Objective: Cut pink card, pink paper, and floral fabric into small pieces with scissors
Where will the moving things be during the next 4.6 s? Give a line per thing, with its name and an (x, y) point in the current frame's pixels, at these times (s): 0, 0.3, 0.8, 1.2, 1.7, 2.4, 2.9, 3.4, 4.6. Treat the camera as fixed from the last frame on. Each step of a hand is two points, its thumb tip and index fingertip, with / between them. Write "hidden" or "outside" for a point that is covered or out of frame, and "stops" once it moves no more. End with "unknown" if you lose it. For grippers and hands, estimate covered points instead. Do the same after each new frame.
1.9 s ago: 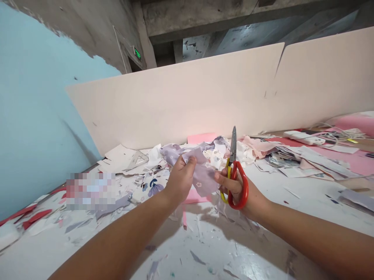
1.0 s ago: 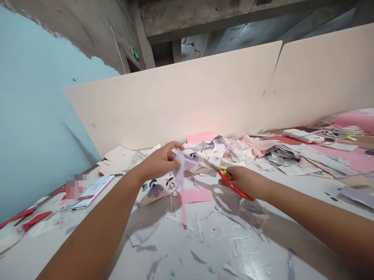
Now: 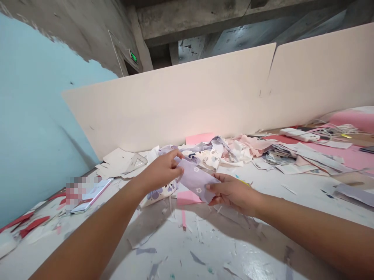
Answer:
small lilac floral fabric piece: (197, 180) (205, 183) (207, 173) (209, 178) (203, 187) (201, 186) (202, 187) (202, 182) (201, 187)
left hand: (182, 169)/(184, 162) (198, 177)/(196, 182) (205, 181)/(202, 186) (207, 178)/(205, 179) (200, 183)/(196, 180) (200, 184)/(193, 182) (199, 183)/(192, 184) (196, 184)/(194, 181) (200, 191)/(193, 184)
right hand: (205, 186)/(205, 181) (204, 182)/(207, 184) (209, 177)/(211, 178) (208, 176)/(209, 174) (207, 174)/(207, 184) (203, 187)/(208, 189) (205, 181)/(214, 186) (208, 178)/(211, 176) (209, 188)/(210, 181)

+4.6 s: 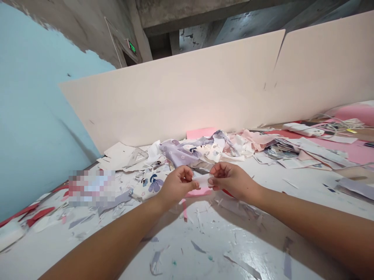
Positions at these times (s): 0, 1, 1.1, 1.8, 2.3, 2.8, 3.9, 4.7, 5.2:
small lilac floral fabric piece: (202, 180) (203, 179) (203, 178) (203, 174) (202, 174) (202, 174) (200, 176) (204, 185) (205, 191)
left hand: (201, 183)/(194, 177) (200, 180)/(196, 181) (201, 180)/(196, 181) (197, 177)/(196, 175) (197, 178)/(197, 175) (196, 177)/(195, 172) (195, 174)/(194, 178) (206, 186)/(208, 186) (207, 192)/(204, 196)
right hand: (210, 181)/(212, 174) (207, 177)/(209, 174) (207, 177)/(210, 177) (210, 173)/(212, 173) (211, 173)/(212, 171) (213, 172)/(211, 168) (208, 174)/(210, 174) (207, 185)/(206, 187) (207, 190)/(208, 190)

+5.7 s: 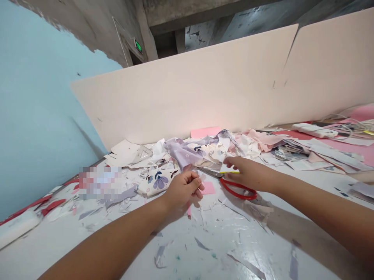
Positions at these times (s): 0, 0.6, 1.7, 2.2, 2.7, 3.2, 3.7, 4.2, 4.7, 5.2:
red and yellow handled scissors: (225, 177) (228, 172) (227, 178) (225, 179) (224, 179) (225, 180) (226, 182) (223, 169) stops
small lilac floral fabric piece: (195, 178) (192, 175) (190, 173) (190, 173) (191, 173) (191, 174) (193, 174) (203, 184) (205, 189) (204, 188)
left hand: (202, 179)/(200, 184) (196, 173)/(195, 176) (192, 169)/(193, 173) (194, 170)/(193, 176) (195, 170)/(194, 175) (195, 171)/(194, 174) (195, 171)/(195, 176) (204, 177)/(204, 182) (208, 178)/(205, 182) (206, 184)/(206, 184)
right hand: (229, 176)/(227, 172) (239, 181)/(245, 178) (225, 192)/(229, 180) (223, 193)/(228, 183) (218, 190)/(231, 187) (217, 189)/(233, 189) (218, 188)/(235, 192) (213, 181)/(221, 182) stops

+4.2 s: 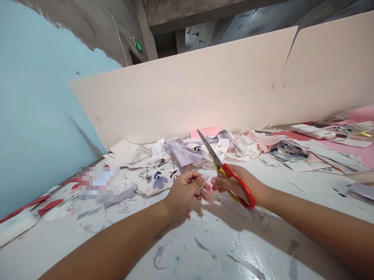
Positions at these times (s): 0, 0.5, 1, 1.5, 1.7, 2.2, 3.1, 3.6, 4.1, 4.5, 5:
left hand: (205, 177)/(204, 182) (208, 178)/(205, 182) (207, 184)/(206, 184) (209, 190)/(207, 187) (207, 184)/(203, 182) (204, 183)/(202, 181) (209, 193)/(204, 184) (211, 195)/(207, 185) (206, 189)/(205, 190) (207, 188)/(202, 189) (204, 189)/(202, 183)
right hand: (213, 181)/(221, 182) (214, 184)/(220, 183) (213, 182)/(219, 181) (213, 177)/(219, 178) (211, 172)/(216, 177) (208, 186)/(214, 185) (211, 182)/(218, 179) (212, 178)/(219, 178) (212, 177)/(219, 177) stops

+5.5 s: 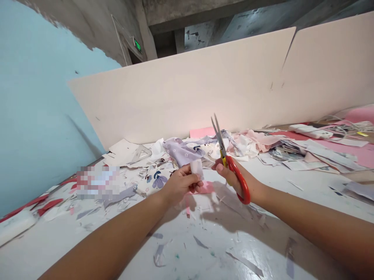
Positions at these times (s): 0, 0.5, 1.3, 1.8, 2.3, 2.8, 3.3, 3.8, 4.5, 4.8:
red and yellow handled scissors: (227, 162) (215, 178) (213, 179) (212, 179) (212, 180) (214, 181) stops
small lilac floral fabric piece: (197, 169) (181, 160) (178, 159) (179, 160) stops
left hand: (200, 177)/(200, 176) (190, 163)/(187, 162) (187, 162)/(184, 162) (188, 162)/(187, 164) (188, 162)/(187, 164) (189, 164)/(188, 165) (188, 164)/(188, 164) (187, 165)/(187, 166) (191, 167)/(191, 167) (190, 167)/(189, 169)
right hand: (213, 166)/(218, 173) (209, 194)/(215, 182) (208, 199)/(218, 185) (207, 196)/(216, 185) (206, 196)/(216, 187) (207, 194)/(219, 192) (207, 191)/(220, 193) (206, 191)/(221, 195) stops

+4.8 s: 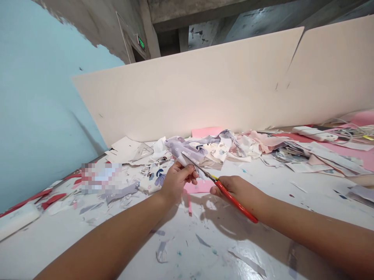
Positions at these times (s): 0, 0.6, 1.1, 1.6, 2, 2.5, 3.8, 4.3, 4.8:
red and yellow handled scissors: (217, 182) (216, 182) (217, 184) (227, 170) (228, 173) (232, 181) stops
small lilac floral fabric piece: (184, 160) (190, 165) (191, 165) (197, 169) (199, 176) (204, 180) (200, 180) (196, 183) (194, 182)
left hand: (193, 166)/(192, 167) (200, 172)/(199, 177) (199, 172)/(198, 176) (200, 176)/(201, 175) (202, 177)/(208, 178) (213, 184)/(206, 184) (190, 181)/(188, 177) (186, 187)/(183, 182) (183, 183)/(182, 182)
right hand: (209, 191)/(225, 196) (209, 196)/(225, 196) (208, 193)/(225, 198) (230, 178)/(236, 179) (226, 174)/(229, 175) (211, 180)/(212, 185) (216, 179)/(215, 173) (210, 185)/(209, 178) (209, 181)/(207, 178)

